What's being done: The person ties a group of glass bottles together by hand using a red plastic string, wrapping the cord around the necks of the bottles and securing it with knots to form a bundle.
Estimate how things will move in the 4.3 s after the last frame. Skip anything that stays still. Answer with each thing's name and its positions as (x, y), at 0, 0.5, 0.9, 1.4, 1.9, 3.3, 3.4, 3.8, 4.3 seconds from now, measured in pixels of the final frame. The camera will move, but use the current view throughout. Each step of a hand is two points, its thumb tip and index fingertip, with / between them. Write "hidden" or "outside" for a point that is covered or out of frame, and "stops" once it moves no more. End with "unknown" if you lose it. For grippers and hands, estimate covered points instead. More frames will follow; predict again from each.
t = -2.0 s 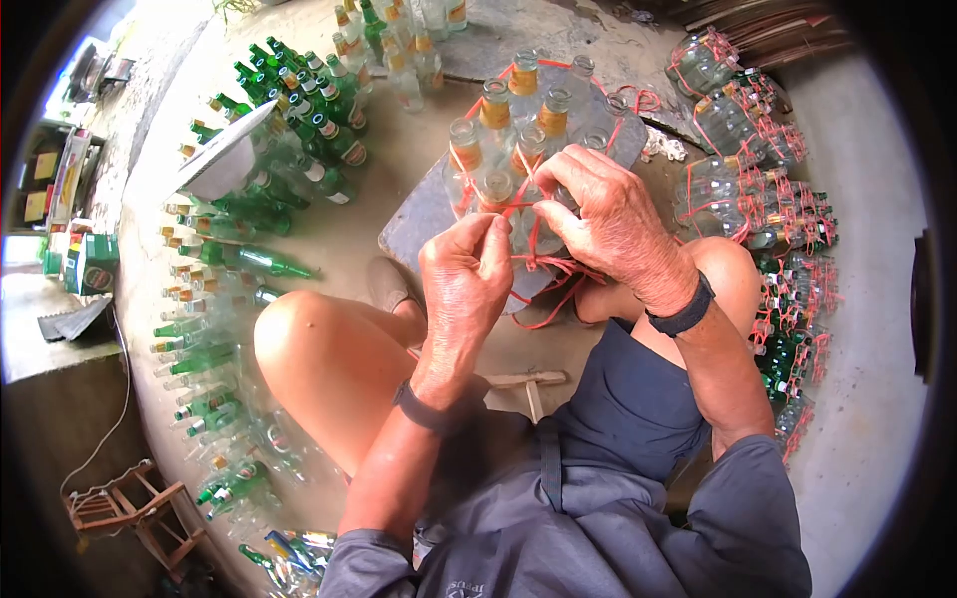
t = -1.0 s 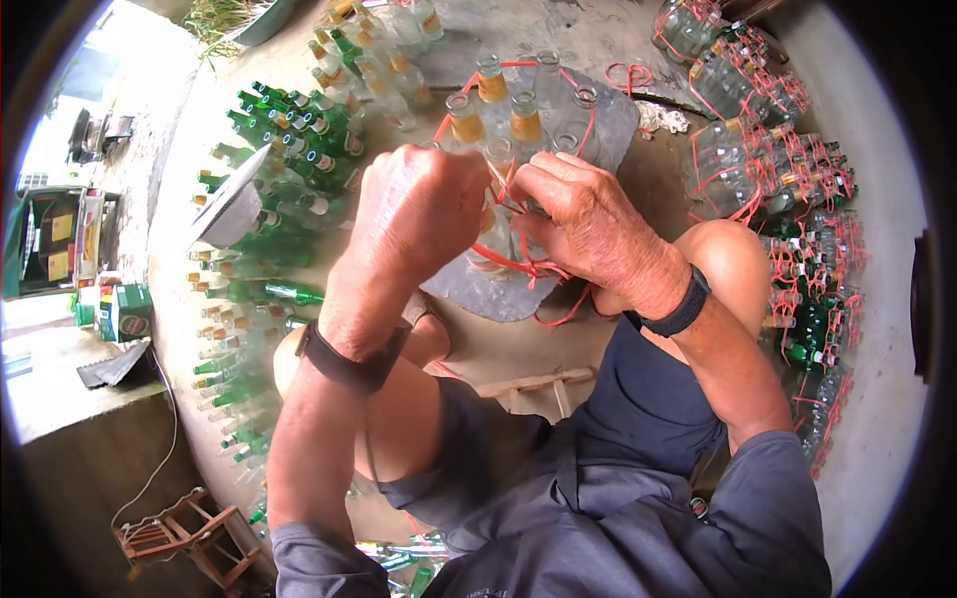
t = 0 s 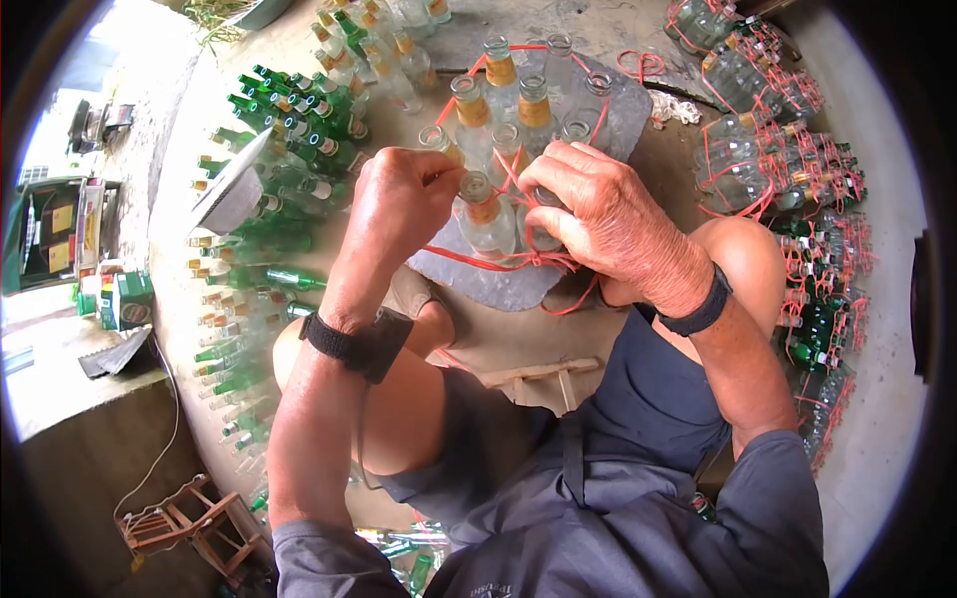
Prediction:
red plastic string: (508, 188) (524, 191) (531, 193) (542, 188) (522, 192) (487, 201) (486, 200) stops
bundle of clear glass bottles: (516, 147) (514, 152) (510, 151) (501, 152) (491, 157) (471, 161) stops
left hand: (452, 175)/(454, 172) (469, 193)/(464, 191) (478, 206)/(477, 206) (500, 215)/(499, 218) (469, 216)/(469, 213) (479, 195)/(493, 219) (477, 192)/(493, 215) (482, 196)/(496, 220) (482, 199)/(495, 223)
right hand: (541, 218)/(533, 186) (557, 201)/(547, 173) (562, 199)/(548, 172) (571, 182)/(551, 157) (563, 181)/(533, 150) (517, 180)/(476, 193) (518, 180)/(483, 188) (508, 174)/(494, 173) (497, 172)/(493, 160)

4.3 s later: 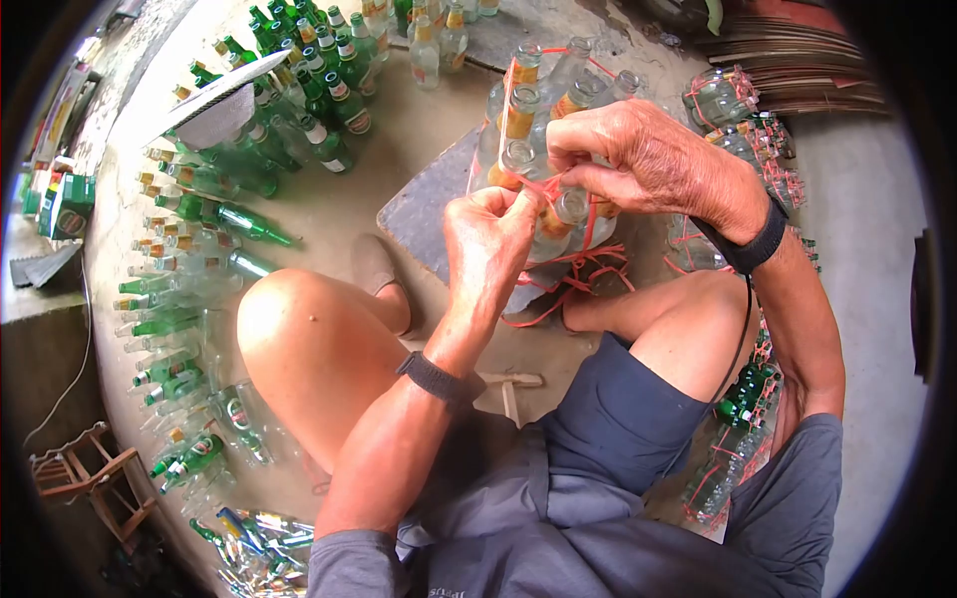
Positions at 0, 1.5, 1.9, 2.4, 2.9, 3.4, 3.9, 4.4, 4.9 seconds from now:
red plastic string: (544, 188) (554, 177) (554, 178) (551, 186) (544, 187) (543, 187) (549, 189) (555, 193) (569, 196)
left hand: (537, 192)/(538, 220) (535, 191)/(541, 206) (536, 194)/(540, 209) (521, 206)/(527, 223) (506, 206)/(503, 233) (514, 188)/(514, 210) (527, 184)/(535, 199) (535, 198)/(533, 216) (558, 212)/(552, 225)
right hand: (579, 174)/(579, 161) (583, 118)/(587, 130) (577, 121)/(581, 127) (596, 129)/(587, 137) (605, 140)/(602, 129) (554, 218)/(574, 193) (558, 224)/(570, 191) (576, 222)/(586, 185) (593, 224)/(596, 189)

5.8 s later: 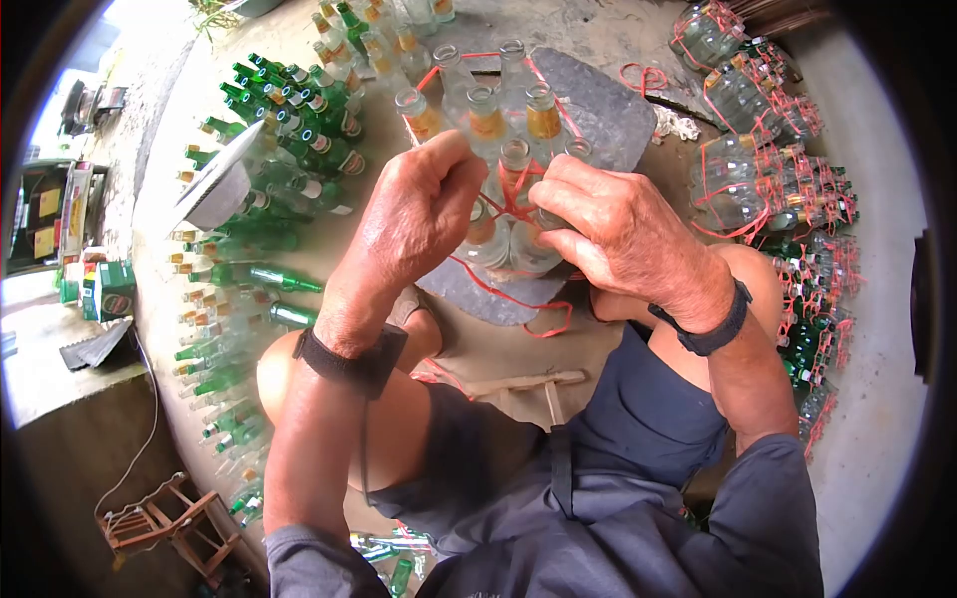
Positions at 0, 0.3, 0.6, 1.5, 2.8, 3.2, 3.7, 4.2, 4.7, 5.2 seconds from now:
red plastic string: (510, 208) (507, 210) (506, 214) (512, 210) (503, 189) (542, 187) (550, 185) (501, 198) (474, 197) (485, 196)
bundle of clear glass bottles: (496, 158) (494, 159) (494, 163) (495, 161) (522, 152) (507, 147) (496, 153) (493, 149) (497, 144) (483, 151)
left hand: (473, 171)/(458, 186) (469, 173)/(463, 187) (448, 179)/(445, 191) (451, 206)/(454, 209) (453, 210)/(453, 198) (505, 220)/(508, 207) (506, 212)/(512, 209) (497, 207)/(501, 202) (490, 202)/(492, 198) (487, 194)/(478, 205)
right hand: (554, 242)/(543, 203) (550, 243)/(539, 204) (549, 241)/(540, 205) (559, 236)/(548, 201) (549, 212)/(559, 185) (594, 169)/(599, 145) (602, 181)/(589, 139) (540, 204)/(535, 186) (509, 216)/(516, 202) (530, 212)/(503, 206)

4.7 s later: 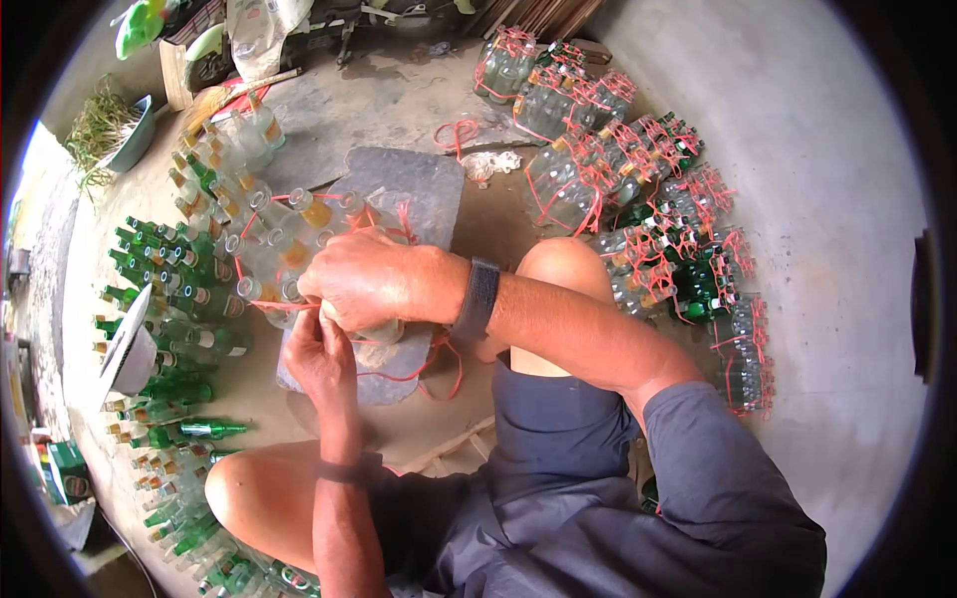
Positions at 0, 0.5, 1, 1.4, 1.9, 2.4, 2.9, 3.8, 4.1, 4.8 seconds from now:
red plastic string: (311, 306) (318, 303) (312, 301) (313, 299) (327, 294) (331, 290) (332, 291) (339, 285) stops
left hand: (325, 306)/(329, 302) (322, 300)/(321, 312) (321, 302)/(321, 316) (322, 302)/(325, 323) (327, 300)/(335, 323) (331, 296)/(340, 307) (333, 295)/(342, 307) (337, 295)/(349, 298) stops
right hand: (339, 311)/(341, 299) (348, 303)/(331, 306) (343, 299)/(336, 292) (342, 291)/(330, 287) (350, 268)/(330, 275) (336, 271)/(344, 260) (320, 268)/(338, 258) (331, 241)/(336, 221) (329, 226)/(323, 215) (325, 223)/(322, 216)

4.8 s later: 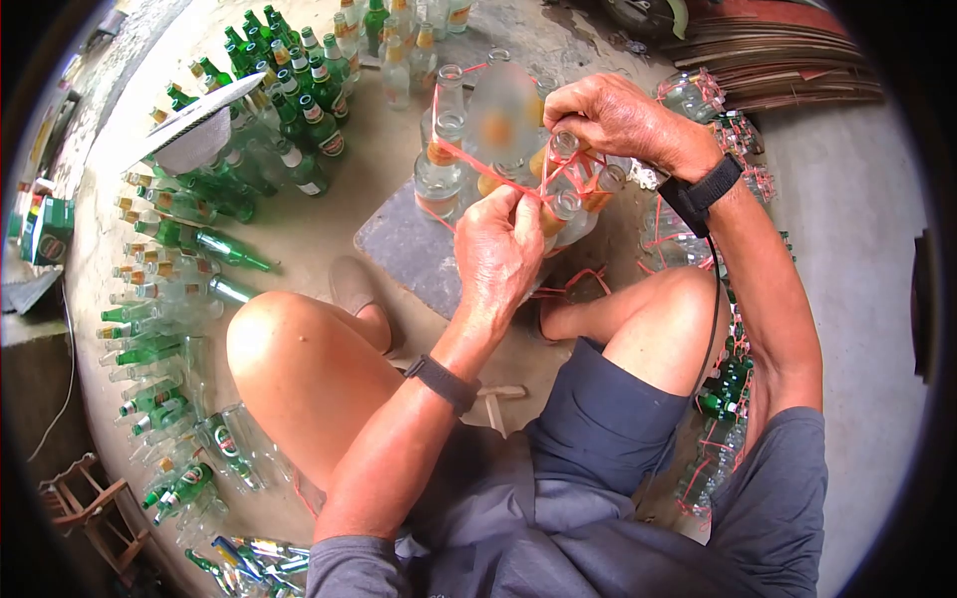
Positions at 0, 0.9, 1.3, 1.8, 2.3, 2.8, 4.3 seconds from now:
red plastic string: (540, 191) (534, 193) (527, 192) (525, 191) (524, 195) (526, 191) (515, 186)
bundle of clear glass bottles: (510, 151) (510, 151) (505, 158) (504, 161) (502, 163) (496, 164) (485, 166)
left hand: (530, 197)/(531, 209) (505, 214)/(509, 225) (492, 211)/(491, 219) (481, 222)/(484, 229) (474, 229)/(474, 236) (481, 207)/(479, 210) (456, 161)/(457, 163)
right hand: (560, 127)/(558, 118) (574, 141)/(570, 124) (544, 210)/(562, 191) (544, 206)/(563, 191) (546, 207)/(560, 192) (542, 213)/(552, 194) (541, 218)/(552, 197)

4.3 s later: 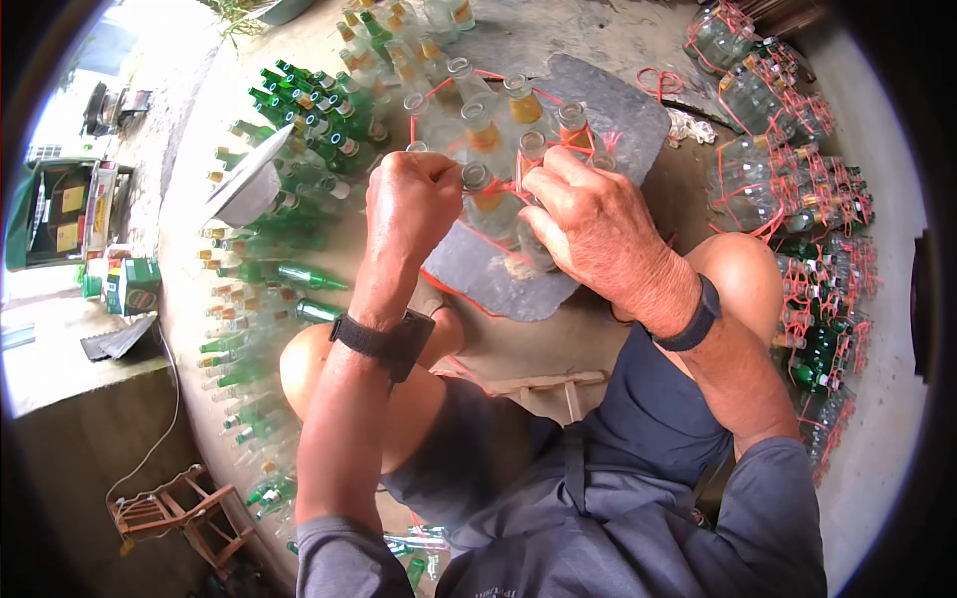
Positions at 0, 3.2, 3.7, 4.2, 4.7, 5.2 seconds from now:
red plastic string: (505, 187) hidden hidden (503, 184) (458, 192) (461, 188)

